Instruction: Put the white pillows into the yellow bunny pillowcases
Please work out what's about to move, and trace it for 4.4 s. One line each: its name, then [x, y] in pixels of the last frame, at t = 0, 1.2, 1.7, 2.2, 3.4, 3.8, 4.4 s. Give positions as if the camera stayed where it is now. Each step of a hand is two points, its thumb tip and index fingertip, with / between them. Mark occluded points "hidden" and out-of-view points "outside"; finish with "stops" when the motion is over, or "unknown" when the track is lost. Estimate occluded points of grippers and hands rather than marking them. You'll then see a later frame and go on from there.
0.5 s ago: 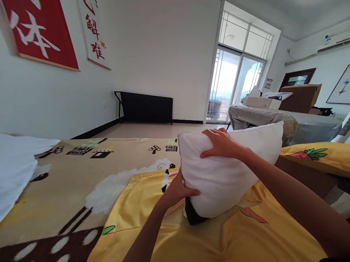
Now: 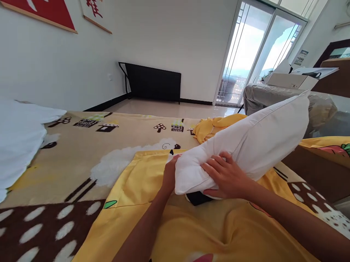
white pillow: [246, 146] [240, 142] [290, 138] [288, 211] [299, 199] [280, 173] [248, 148]
right hand: [204, 191]/[200, 166] [208, 160]/[202, 156] [235, 132]/[230, 134] [221, 184]/[216, 182] [218, 196]/[210, 177] [205, 182]/[208, 157] unknown

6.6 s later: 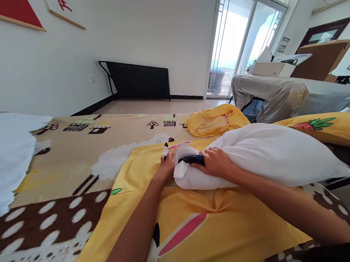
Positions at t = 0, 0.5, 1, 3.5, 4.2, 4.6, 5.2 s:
white pillow: [262, 154] [276, 162] [271, 158] [251, 184] [263, 180] [270, 177] [288, 166]
yellow bunny pillowcase: [200, 207] [206, 218] [209, 214] [162, 195] [181, 160] [190, 142] [204, 178]
left hand: [176, 164]/[180, 154] [183, 147]/[190, 146] [163, 155]/[174, 149] [178, 165]/[179, 163] unknown
right hand: [191, 167]/[202, 160] [190, 179]/[202, 168] [190, 164]/[200, 160] [209, 153]/[207, 140] unknown

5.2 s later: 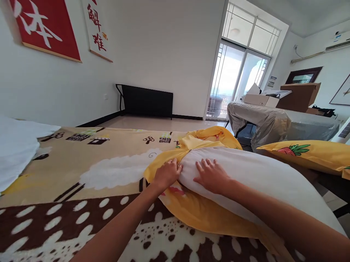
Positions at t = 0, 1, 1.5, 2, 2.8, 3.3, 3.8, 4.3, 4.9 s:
white pillow: [260, 186] [262, 185] [257, 181] [256, 183] [258, 182] [260, 201] [255, 199] stops
yellow bunny pillowcase: [183, 193] [194, 195] [194, 193] [183, 184] [183, 185] [182, 178] [186, 179] [197, 180] [193, 180]
left hand: [180, 165]/[177, 166] [197, 195]/[199, 193] [184, 179]/[185, 178] [195, 184]/[191, 183] [219, 202]/[215, 196] [238, 201]/[230, 198] [204, 214]/[203, 212] [182, 174]/[180, 180] [198, 200]/[195, 210]
right hand: [195, 179]/[197, 164] [200, 167]/[190, 159] [199, 163]/[186, 154] [190, 168]/[186, 166] [220, 172]/[202, 162] [213, 184]/[210, 187] [191, 174]/[192, 173] [204, 154]/[210, 157] [205, 153]/[211, 155]

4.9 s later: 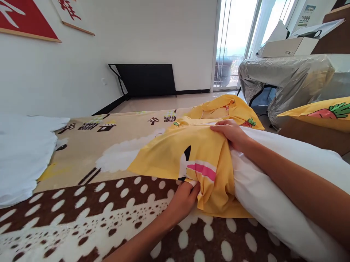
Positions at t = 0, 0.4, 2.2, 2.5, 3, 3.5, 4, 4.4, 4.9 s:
white pillow: [276, 182] [268, 179] [228, 152] [229, 149] [234, 156] [232, 156] [232, 153] [227, 155] [230, 147]
yellow bunny pillowcase: [197, 160] [194, 161] [178, 169] [177, 163] [182, 170] [180, 170] [181, 170] [175, 171] [176, 168]
left hand: [205, 181]/[202, 190] [196, 193]/[185, 207] [151, 159]/[148, 147] [143, 146]/[145, 144] [131, 148]/[130, 153] [137, 150]/[138, 150] [127, 145]/[129, 141] [122, 145]/[128, 137] [124, 144]/[129, 138]
right hand: [210, 129]/[217, 130] [214, 139]/[220, 142] [148, 121]/[147, 125] [154, 116]/[152, 114] [153, 164]/[156, 153] [162, 164]/[161, 163] [146, 138]/[148, 139] [131, 126]/[143, 130] [134, 129]/[144, 137]

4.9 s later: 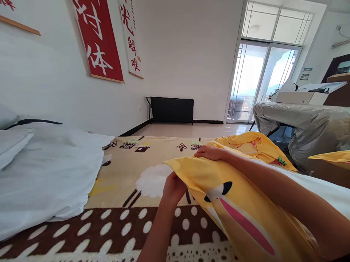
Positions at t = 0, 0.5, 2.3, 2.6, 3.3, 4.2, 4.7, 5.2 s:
white pillow: [298, 186] [326, 222] [304, 206] [303, 219] [301, 214] [305, 217] [312, 218] [311, 214]
yellow bunny pillowcase: [235, 200] [249, 189] [232, 201] [218, 204] [211, 203] [221, 198] [231, 186] [240, 184]
left hand: [185, 169]/[189, 163] [225, 195]/[228, 183] [184, 165]/[186, 163] [175, 170]/[177, 167] [174, 170]/[169, 173] [172, 173]/[172, 169] [162, 163]/[166, 165] [242, 189]/[244, 215]
right hand: [195, 156]/[200, 163] [209, 130]/[214, 139] [197, 156]/[199, 156] [226, 172]/[239, 177] outside/[248, 252] [234, 192]/[238, 192] [250, 174]/[258, 175] [255, 169]/[258, 173]

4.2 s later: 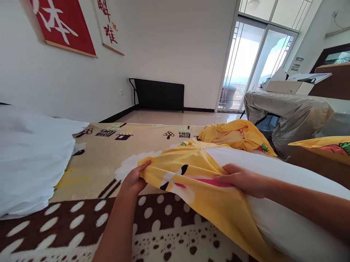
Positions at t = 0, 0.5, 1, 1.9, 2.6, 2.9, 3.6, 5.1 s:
white pillow: [279, 200] [285, 202] [285, 197] [293, 199] [270, 186] [247, 198] [255, 199] [319, 196]
yellow bunny pillowcase: [202, 186] [213, 174] [222, 172] [223, 173] [200, 171] [186, 172] [198, 163] [194, 166]
left hand: [153, 163]/[154, 159] [138, 152]/[143, 154] [223, 177]/[223, 202] [220, 177]/[227, 204] [178, 160]/[178, 156] [172, 159]/[173, 164] [211, 200]/[202, 223] [233, 197]/[244, 192]
right hand: [214, 181]/[219, 180] [233, 162]/[240, 162] [237, 157]/[241, 160] [245, 163]/[245, 165] [241, 195]/[222, 182] [203, 167]/[202, 166] [221, 146]/[221, 145] [224, 156]/[224, 163]

